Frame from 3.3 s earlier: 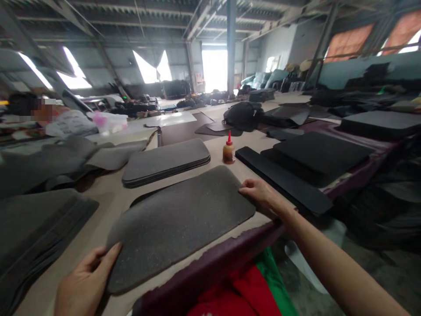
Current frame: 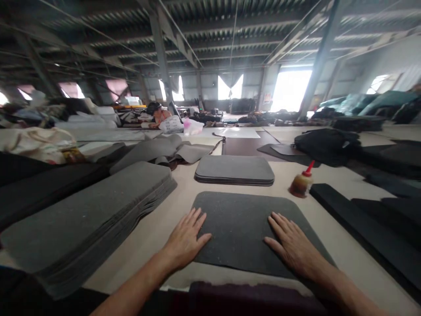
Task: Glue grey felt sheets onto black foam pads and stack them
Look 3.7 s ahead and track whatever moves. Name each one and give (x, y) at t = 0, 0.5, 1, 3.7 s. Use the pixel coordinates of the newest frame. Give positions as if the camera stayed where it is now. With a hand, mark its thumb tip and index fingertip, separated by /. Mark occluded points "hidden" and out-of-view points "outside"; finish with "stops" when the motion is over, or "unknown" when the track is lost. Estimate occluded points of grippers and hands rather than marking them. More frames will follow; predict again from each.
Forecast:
grey felt sheet: (243, 230) (243, 230) (243, 230) (242, 109)
left hand: (210, 235)/(206, 215) (208, 234)/(204, 215) (208, 234)/(204, 215) (192, 127)/(193, 129)
right hand: (265, 238)/(267, 218) (251, 221)/(256, 204) (274, 209)/(287, 201) unknown

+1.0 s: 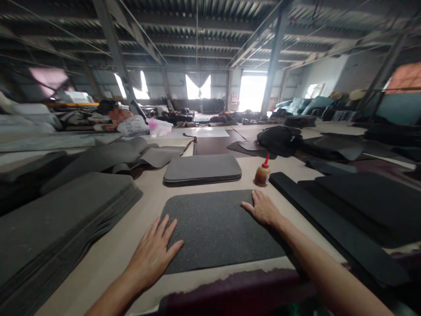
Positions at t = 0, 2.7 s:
grey felt sheet: (214, 228) (203, 109)
left hand: (180, 242)/(176, 222) (150, 129)/(152, 131)

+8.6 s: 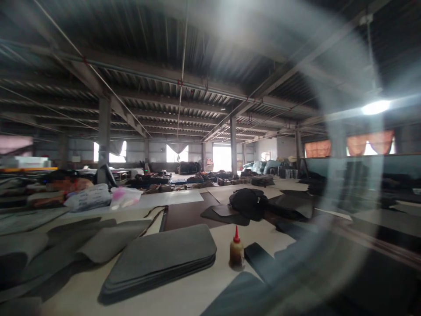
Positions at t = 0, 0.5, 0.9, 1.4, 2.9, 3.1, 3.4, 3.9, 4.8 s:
glue bottle with red nozzle: (237, 252) (237, 252) (237, 252) (237, 252) hidden (206, 293) outside outside outside

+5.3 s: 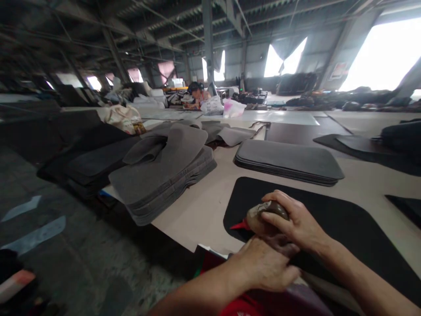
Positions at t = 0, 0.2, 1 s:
glue bottle with red nozzle: (264, 218) (261, 212) (261, 173)
right hand: (264, 211)/(262, 204) (260, 205)/(258, 198) (261, 167)/(264, 164)

